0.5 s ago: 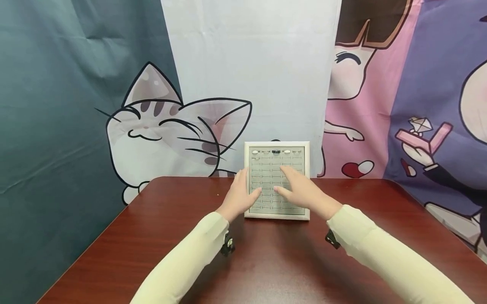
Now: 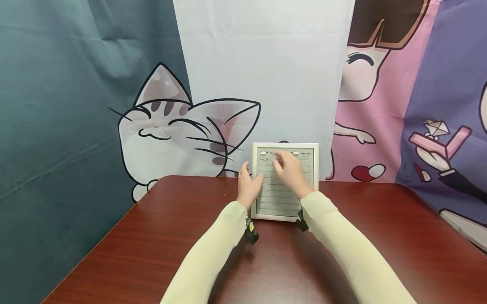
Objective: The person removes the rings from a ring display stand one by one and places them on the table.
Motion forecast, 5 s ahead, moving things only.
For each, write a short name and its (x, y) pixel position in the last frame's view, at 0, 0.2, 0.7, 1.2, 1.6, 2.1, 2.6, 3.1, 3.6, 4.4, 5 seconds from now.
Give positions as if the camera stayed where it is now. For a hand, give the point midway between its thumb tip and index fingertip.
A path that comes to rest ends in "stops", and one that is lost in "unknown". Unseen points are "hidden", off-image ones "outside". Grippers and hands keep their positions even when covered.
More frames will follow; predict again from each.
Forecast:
white-faced metal ring: (263, 153) (263, 153) (264, 153) (263, 153) (267, 149) (310, 150) (329, 184) (336, 211) (339, 221) stops
right hand: (273, 157) (268, 154) (263, 153) (263, 153) (268, 148) (311, 153) (331, 190) (339, 217) (343, 228) (327, 186) (283, 152)

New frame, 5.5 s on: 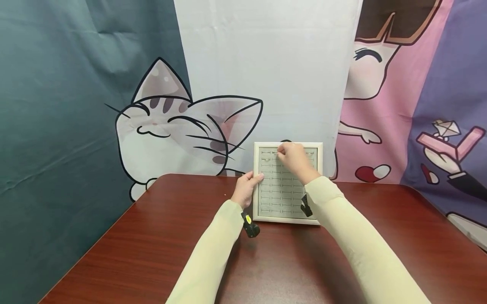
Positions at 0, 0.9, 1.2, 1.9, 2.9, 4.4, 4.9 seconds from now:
thin gold ring: (276, 153) (275, 153) (276, 152) (289, 148) (331, 183) (359, 226) (358, 227)
right hand: (278, 152) (276, 151) (277, 150) (290, 149) (335, 190) (361, 230) (361, 232)

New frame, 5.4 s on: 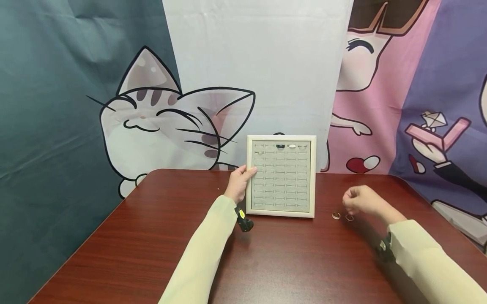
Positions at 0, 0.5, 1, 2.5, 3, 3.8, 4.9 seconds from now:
black ring: (281, 146) (281, 146) (281, 146) (281, 146) (283, 147) (305, 165) (334, 213)
right hand: (345, 205) (312, 163) (286, 147) (284, 148) (286, 149) (310, 171) (340, 220)

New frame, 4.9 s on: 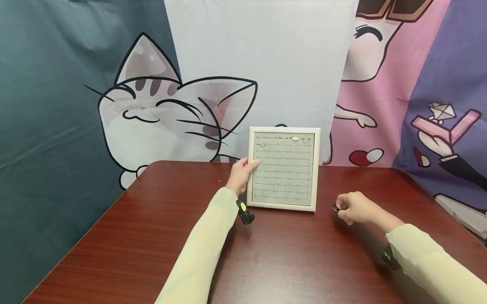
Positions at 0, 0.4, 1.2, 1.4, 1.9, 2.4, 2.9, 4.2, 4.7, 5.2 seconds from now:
black ring: (336, 208) (343, 219) stops
white-faced metal ring: (295, 139) (295, 139) (295, 139) (295, 139) (295, 139) (295, 138) (295, 139) (298, 139) (316, 139) (334, 164)
right hand: (342, 214) (349, 224) (348, 210) (343, 187) (310, 145) (298, 140) (298, 139) (300, 141) (319, 143) (337, 170)

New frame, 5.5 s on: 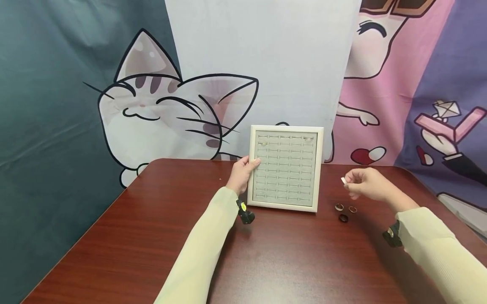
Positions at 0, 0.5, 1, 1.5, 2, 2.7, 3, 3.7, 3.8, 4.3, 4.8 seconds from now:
white-faced metal ring: (344, 181) (355, 213) (358, 219) stops
thin silver ring: (308, 139) (308, 139) (308, 139) (308, 139) (308, 139) (308, 139) (308, 139) (308, 140) (308, 140) (319, 142) (327, 163)
right hand: (348, 189) (361, 218) (363, 224) (362, 215) (338, 160) (311, 141) (312, 141) (313, 141) (313, 141) (324, 144) (333, 166)

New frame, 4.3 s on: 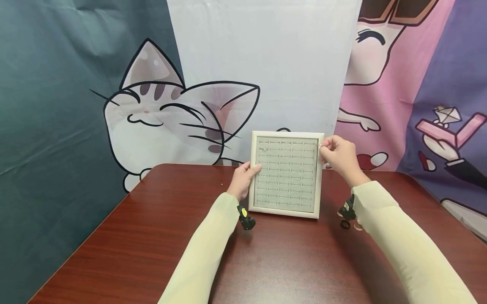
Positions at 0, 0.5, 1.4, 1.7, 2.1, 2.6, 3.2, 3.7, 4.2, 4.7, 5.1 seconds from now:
thin silver ring: (320, 147) (328, 168) (346, 220) (349, 226) (351, 232) (353, 236) (354, 238) hidden hidden hidden hidden
right hand: (325, 149) (333, 171) (353, 222) (355, 229) (358, 238) (358, 245) (344, 207) (294, 173) (270, 151) (263, 149) (263, 149)

